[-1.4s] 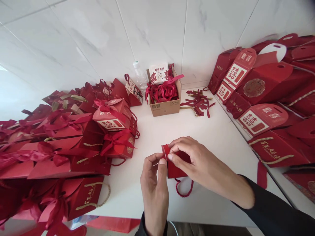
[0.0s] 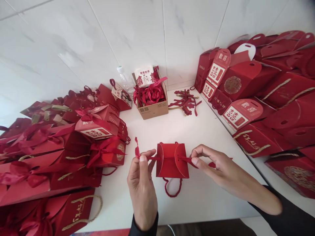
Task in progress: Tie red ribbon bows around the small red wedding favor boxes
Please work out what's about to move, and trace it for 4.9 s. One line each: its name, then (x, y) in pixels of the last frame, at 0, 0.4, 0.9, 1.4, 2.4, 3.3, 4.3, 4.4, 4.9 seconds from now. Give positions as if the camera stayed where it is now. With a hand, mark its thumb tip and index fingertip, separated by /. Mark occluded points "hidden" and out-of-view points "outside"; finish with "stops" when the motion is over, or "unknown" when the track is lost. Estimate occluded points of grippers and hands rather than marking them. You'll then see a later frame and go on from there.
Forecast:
small red favor box with cord handles: (172, 161) (175, 166) (178, 170) (204, 196) (196, 190) (195, 191) (187, 175) stops
red satin ribbon: (176, 159) (173, 163) (183, 165) (202, 152) (183, 190) (193, 188) (185, 172) stops
left hand: (143, 155)/(152, 155) (141, 161)/(149, 155) (158, 156)/(169, 164) (195, 175)/(197, 173) (179, 176)/(191, 171) (171, 191)/(167, 208) (160, 178)/(160, 170) (164, 177)/(165, 169) (161, 173)/(168, 178)
right hand: (191, 156)/(193, 164) (191, 159)/(191, 164) (202, 167)/(211, 172) (191, 160)/(179, 147) (192, 157)/(186, 162) (214, 177)/(228, 186) (212, 165)/(214, 172) (204, 170)/(215, 187) (201, 158)/(201, 163)

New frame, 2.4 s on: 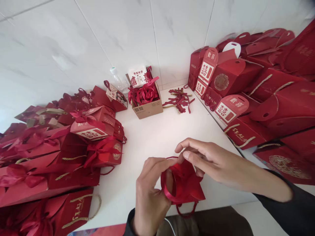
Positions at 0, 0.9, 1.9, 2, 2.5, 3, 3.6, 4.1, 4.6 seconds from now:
small red favor box with cord handles: (185, 182) (186, 184) (180, 169) (180, 169) (180, 167) (181, 168) (178, 171) stops
red satin ribbon: (173, 182) (185, 181) (178, 166) (177, 165) (177, 165) (179, 161) (171, 160) (170, 160) (166, 160)
left hand: (170, 170)/(181, 164) (164, 184)/(161, 201) (154, 174)/(155, 167) (158, 172)/(160, 165) (155, 169)/(161, 173) (172, 165)/(175, 169) (161, 165)/(166, 163) (162, 162)/(162, 155) (155, 159)/(158, 153)
right hand: (182, 151)/(177, 156) (204, 169)/(217, 177) (202, 158)/(205, 165) (195, 163)/(206, 179) (191, 152)/(193, 157) (188, 161)/(180, 153) (179, 161)/(165, 149) (175, 161)/(162, 155) (172, 164)/(168, 169)

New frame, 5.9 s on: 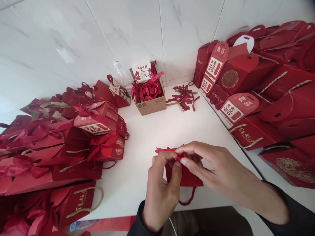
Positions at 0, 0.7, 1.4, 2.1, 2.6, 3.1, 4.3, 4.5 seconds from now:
small red favor box with cord handles: (185, 168) (187, 165) (187, 168) (191, 171) stops
red satin ribbon: (179, 157) (183, 161) (180, 165) (181, 158) (184, 158) (183, 163) (187, 165) (187, 166)
left hand: (176, 161)/(181, 160) (174, 153)/(178, 157) (192, 163)/(198, 166) (189, 159)/(189, 153) (186, 154)/(196, 161) (180, 153)/(190, 154) (187, 158)/(193, 158) (188, 160)/(191, 155)
right hand: (186, 158)/(177, 157) (199, 153)/(194, 159) (188, 159)/(182, 164) (190, 156)/(184, 158) (191, 156)/(182, 151) (192, 162)/(190, 167) (193, 158)/(193, 162) (194, 160)/(191, 159)

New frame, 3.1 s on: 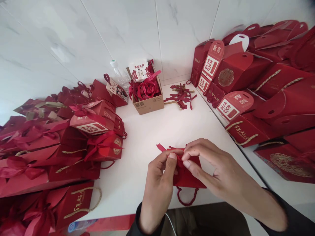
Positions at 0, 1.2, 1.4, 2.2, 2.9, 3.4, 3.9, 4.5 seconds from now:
left hand: (176, 151)/(186, 152) (183, 156)/(190, 156) (184, 158)/(188, 153) (185, 159)/(187, 157) (181, 164)/(186, 157) (176, 164)/(179, 155) (173, 169)/(178, 174) (175, 167)/(180, 169)
right hand: (188, 160)/(186, 164) (190, 156)/(189, 160) (191, 157)/(187, 157) (192, 164)/(184, 158) (192, 160)/(183, 149) (189, 158)/(184, 163) (193, 153)/(191, 158) (193, 155)/(190, 159)

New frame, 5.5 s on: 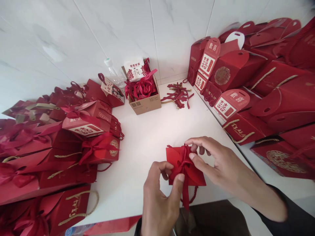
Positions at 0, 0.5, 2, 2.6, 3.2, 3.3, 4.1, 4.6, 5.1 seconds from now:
left hand: (178, 170)/(175, 172) (174, 170)/(179, 174) (164, 167)/(166, 168) (166, 168)/(168, 172) (163, 164)/(162, 164) (163, 163)/(162, 168) (161, 167)/(162, 174) (178, 169)/(175, 155) (171, 168)/(168, 160)
right hand: (193, 152)/(186, 146) (187, 153)/(181, 150) (194, 143)/(195, 148) (194, 144)/(196, 148) (194, 146)/(196, 149) (194, 145)/(196, 148) (194, 145)/(196, 148) (194, 149)/(193, 148) (197, 149)/(197, 149)

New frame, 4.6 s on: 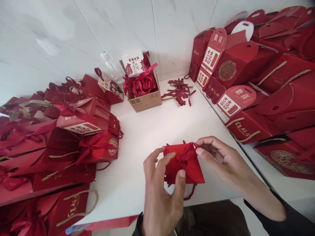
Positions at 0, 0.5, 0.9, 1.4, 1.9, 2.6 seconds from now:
left hand: (179, 170)/(176, 156) (171, 169)/(169, 160) (164, 172)/(159, 168) (163, 168)/(157, 166) (166, 172)/(162, 165) (163, 169)/(165, 166)

